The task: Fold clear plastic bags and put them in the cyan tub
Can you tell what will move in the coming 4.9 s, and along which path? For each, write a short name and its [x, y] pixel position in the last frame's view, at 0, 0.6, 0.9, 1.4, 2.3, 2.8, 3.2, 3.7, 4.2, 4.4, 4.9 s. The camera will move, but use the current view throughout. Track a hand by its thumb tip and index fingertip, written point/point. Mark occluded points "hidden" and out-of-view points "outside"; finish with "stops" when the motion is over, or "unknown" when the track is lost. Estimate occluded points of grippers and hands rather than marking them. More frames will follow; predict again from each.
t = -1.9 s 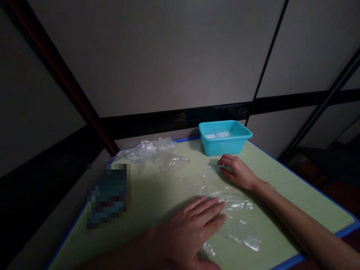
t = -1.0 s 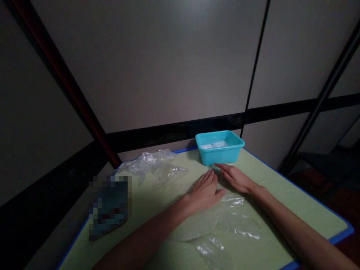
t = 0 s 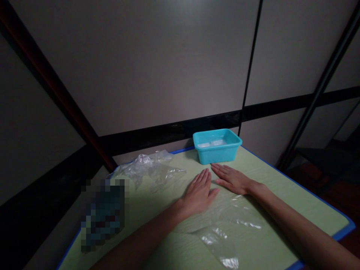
clear plastic bag: [214, 211] [211, 208] [209, 210] [211, 209] [215, 209] [212, 209] [212, 205] [210, 207] [210, 205] [210, 207] [216, 208]
left hand: [218, 189]/[211, 174] [188, 197]/[186, 179] [189, 197]/[186, 179] unknown
right hand: [215, 182]/[210, 169] [218, 182]/[211, 169] [224, 175]/[219, 165] [232, 194]/[226, 174] [232, 190]/[227, 175] unknown

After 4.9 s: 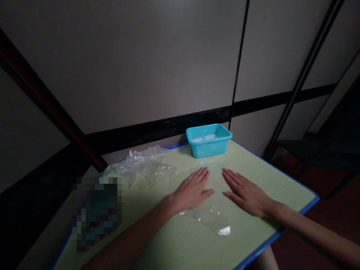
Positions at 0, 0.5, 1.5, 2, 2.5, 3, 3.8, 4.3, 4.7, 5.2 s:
left hand: [217, 192]/[212, 173] [194, 199]/[192, 175] [203, 201]/[198, 174] [196, 200]/[192, 178] [186, 197]/[181, 176] [186, 199]/[179, 176] [201, 222]/[200, 191] [184, 183]/[198, 184] [183, 186]/[200, 193] [182, 184]/[197, 188]
right hand: [225, 196]/[221, 174] [225, 186]/[224, 164] [217, 229]/[214, 192] [217, 229]/[214, 191] [218, 229]/[214, 192] [218, 229]/[214, 192] [218, 229]/[213, 192] [237, 242]/[224, 232] [231, 242]/[213, 241] [208, 183]/[200, 175]

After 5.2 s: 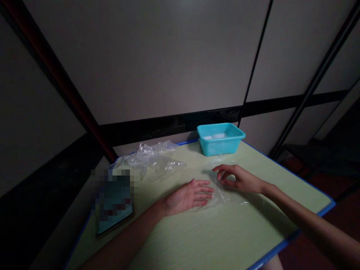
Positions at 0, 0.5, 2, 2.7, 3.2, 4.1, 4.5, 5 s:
clear plastic bag: [218, 190] [220, 189] [221, 190] [220, 199] stops
left hand: [197, 179]/[210, 184] [204, 189]/[213, 185] [199, 195]/[208, 186] [199, 193]/[207, 189] [199, 193]/[206, 192] [197, 193]/[203, 191] [214, 187]/[217, 171] [211, 188]/[213, 173]
right hand: [222, 180]/[213, 171] [214, 182]/[210, 181] [225, 156]/[226, 157] [222, 160]/[222, 160] [221, 159]/[221, 160] [220, 156]/[221, 165] [220, 161]/[222, 171] [219, 166]/[223, 179]

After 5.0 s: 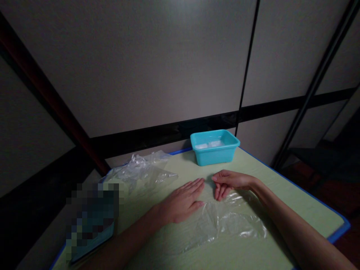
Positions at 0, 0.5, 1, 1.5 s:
clear plastic bag: [215, 218] [215, 217] [215, 215] [210, 225]
left hand: [203, 205]/[206, 185] [186, 212]/[196, 194] [188, 216]/[198, 209] [196, 236]/[206, 230]
right hand: [211, 178]/[217, 193] [220, 165]/[225, 173] [222, 173]/[224, 181] [212, 185]/[207, 183]

